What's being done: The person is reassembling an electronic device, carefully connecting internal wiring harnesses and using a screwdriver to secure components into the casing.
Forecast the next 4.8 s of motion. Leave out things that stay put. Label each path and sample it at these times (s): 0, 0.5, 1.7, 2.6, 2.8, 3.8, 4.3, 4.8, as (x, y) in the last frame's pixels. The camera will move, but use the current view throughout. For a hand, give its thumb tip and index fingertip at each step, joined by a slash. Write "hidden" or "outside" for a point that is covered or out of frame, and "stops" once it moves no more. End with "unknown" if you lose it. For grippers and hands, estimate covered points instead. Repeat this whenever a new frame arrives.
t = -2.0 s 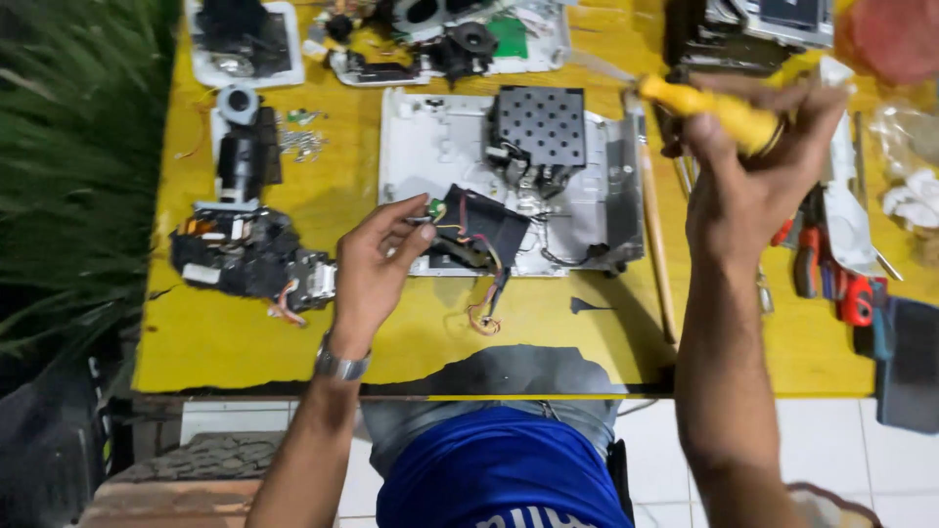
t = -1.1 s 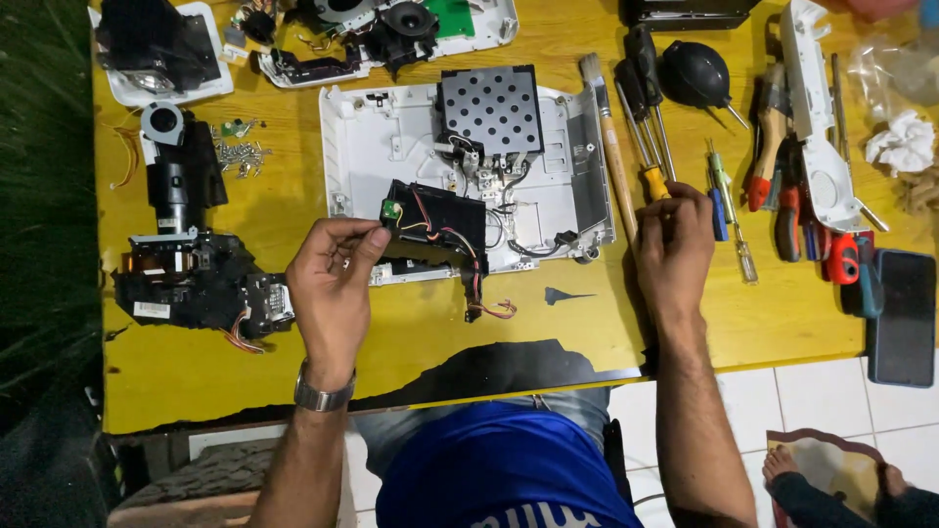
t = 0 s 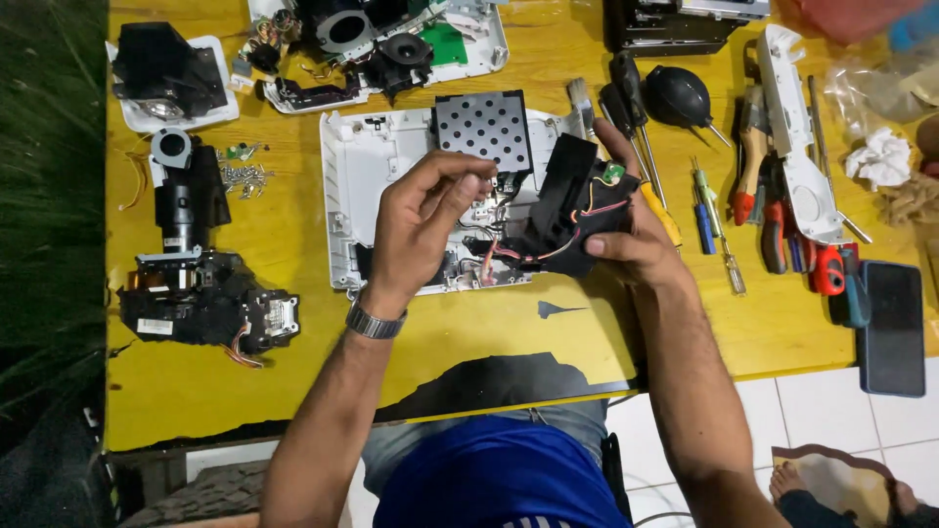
black plastic housing with wires and small green circuit board: (581, 208) (566, 197) (555, 197) (557, 194) (559, 192) (576, 204) (560, 203) (545, 201)
left hand: (474, 182)/(492, 166) (477, 234)/(488, 162) (493, 256)/(498, 237) (511, 263)/(512, 230) (513, 266)/(523, 253) (490, 231)/(495, 211) (491, 234)/(499, 221) (489, 259)/(488, 251)
right hand: (587, 244)/(598, 124) (571, 245)/(626, 149) (589, 203)/(623, 139) (569, 226)/(619, 137) (571, 227)/(621, 137) (589, 239)/(637, 126) (567, 246)/(619, 136) (540, 249)/(599, 145)

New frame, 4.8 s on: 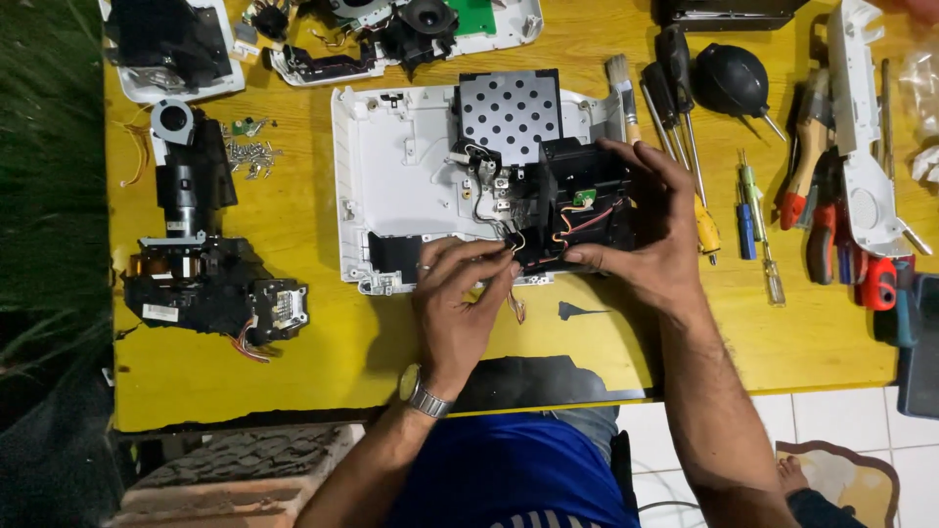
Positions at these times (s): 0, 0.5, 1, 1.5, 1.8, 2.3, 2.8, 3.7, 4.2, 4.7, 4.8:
left hand: (512, 263)/(512, 255) (510, 275)/(509, 262) (505, 270)/(505, 260) (508, 268)/(511, 259) (508, 265)/(505, 260) (512, 258)/(521, 237) (508, 263)/(515, 243) (501, 253)/(511, 245) (505, 239)/(511, 236) (513, 235)/(510, 221) (511, 237)/(506, 222)

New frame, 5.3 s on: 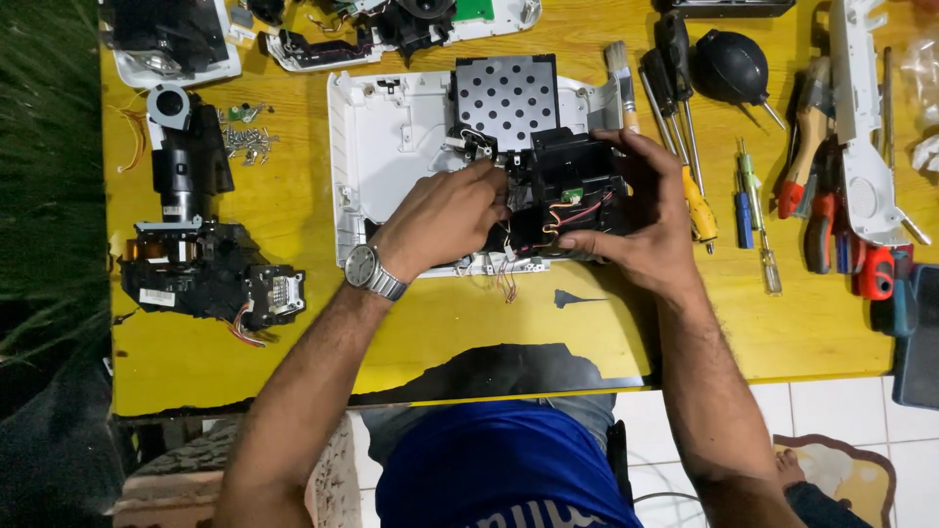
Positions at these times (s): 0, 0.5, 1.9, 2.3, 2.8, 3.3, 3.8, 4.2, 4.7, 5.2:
black plastic housing with wires and small green circuit board: (568, 191) (572, 185) (580, 185) (576, 182) (570, 188) (567, 191) (574, 190) (598, 147) (596, 145) (605, 145)
left hand: (499, 213)/(500, 194) (489, 219)/(492, 218) (494, 250)/(511, 231) (506, 258)/(519, 232) (490, 241)/(511, 229) (473, 231)/(505, 222) (492, 236)/(512, 223) (503, 248)/(522, 225) (509, 244)/(524, 239) (514, 247)/(526, 237)
right hand: (560, 236)/(633, 127) (563, 236)/(643, 122) (574, 230)/(655, 114) (586, 211)/(650, 115) (592, 215)/(640, 126) (599, 205)/(633, 132) (572, 124)/(586, 99) (271, 127)/(265, 121) (262, 123)/(255, 122) (257, 127)/(255, 123)

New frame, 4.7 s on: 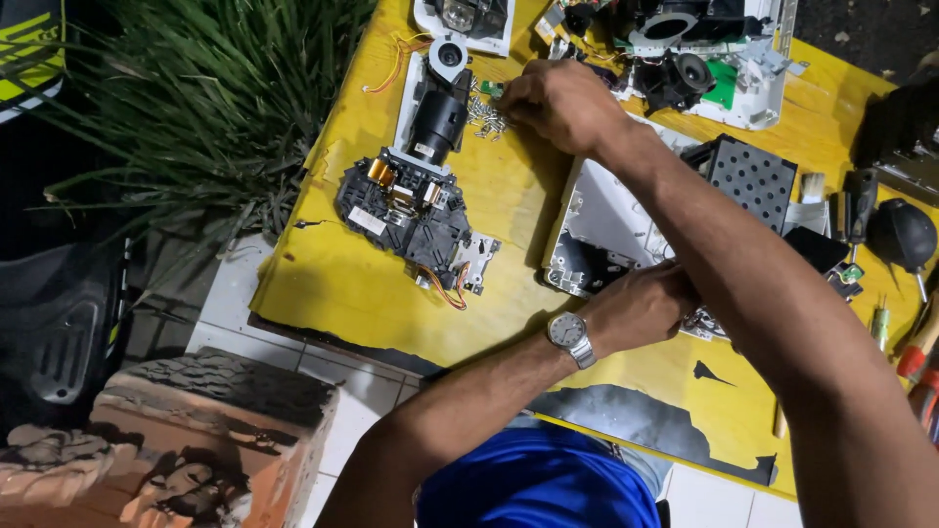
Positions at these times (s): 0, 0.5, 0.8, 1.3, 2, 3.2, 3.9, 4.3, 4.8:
black plastic housing with wires and small green circuit board: (817, 257) (819, 259) (819, 255) (781, 296) (772, 300) (759, 295) stops
long black-handled screwdriver: (857, 239) (857, 239) (857, 239) (857, 239) (857, 239) outside outside outside outside
left hand: (672, 305)/(695, 307) (672, 309)/(692, 305) (667, 307)/(713, 295) (689, 303)/(722, 299) (694, 313)/(718, 302) (658, 303)/(704, 294) stops
right hand: (510, 109)/(499, 104) (499, 110)/(495, 105) (519, 87)/(525, 82) (902, 251)/(904, 233) (880, 317)/(887, 314) outside outside outside outside

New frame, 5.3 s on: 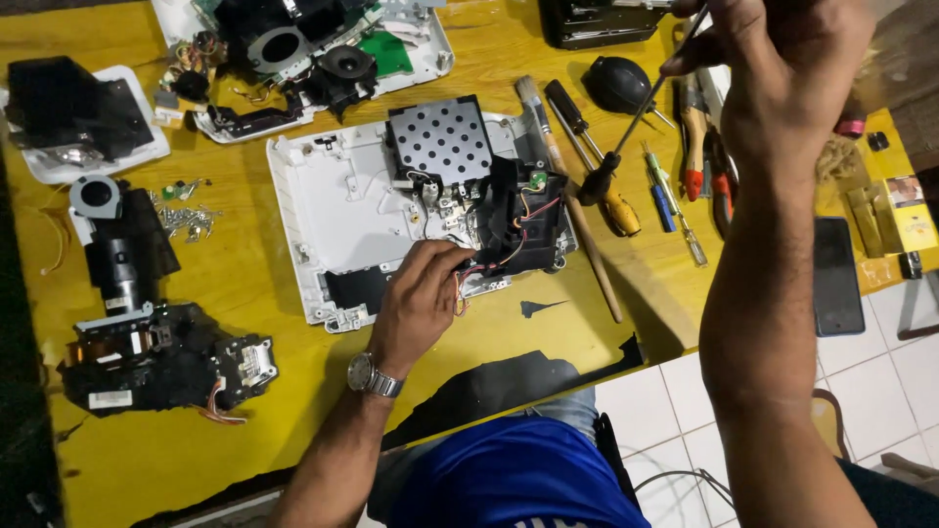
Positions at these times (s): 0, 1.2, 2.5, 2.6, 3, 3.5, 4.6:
long black-handled screwdriver: (629, 129) (685, 151) (669, 345) (661, 342) (637, 345) (576, 368) (669, 266)
left hand: (446, 275)/(468, 250) (461, 269)/(466, 248) (452, 272)/(477, 274) (452, 272)/(477, 273) (452, 271)/(476, 276) (453, 273)/(468, 278) (460, 264)/(467, 268)
right hand: outside (704, 151)/(709, 124) (573, 321)/(555, 304) (569, 315)/(550, 301) (549, 315)/(527, 304) (494, 324)/(478, 310) (529, 262)/(528, 250)

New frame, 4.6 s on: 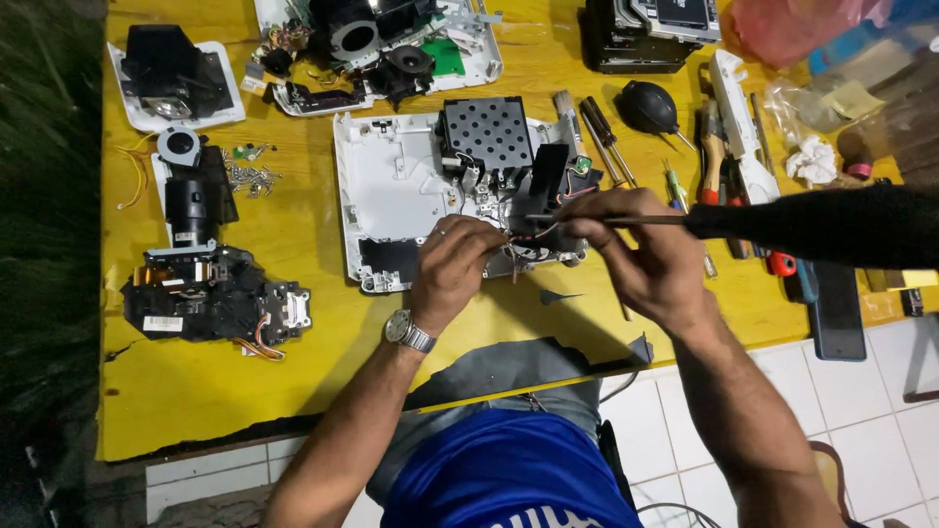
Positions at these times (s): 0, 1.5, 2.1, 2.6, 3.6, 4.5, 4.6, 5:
black plastic housing with wires and small green circuit board: (555, 194) (562, 163) (558, 167) (556, 175) stops
long black-handled screwdriver: (697, 221) (657, 114) (681, 114) (697, 111) (676, 172) (644, 200) (638, 186) (646, 195)
left hand: (496, 239)/(503, 242) (505, 207)/(512, 202) (507, 221)/(511, 198) (499, 228)/(519, 212) (507, 231)/(521, 228) stops
right hand: (570, 222)/(571, 210) (590, 173)/(622, 178) (700, 105)/(674, 87) (718, 82)/(719, 76) (710, 157)/(798, 147) (717, 184)/(697, 198) (659, 182)/(804, 94) (775, 223)/(785, 137)

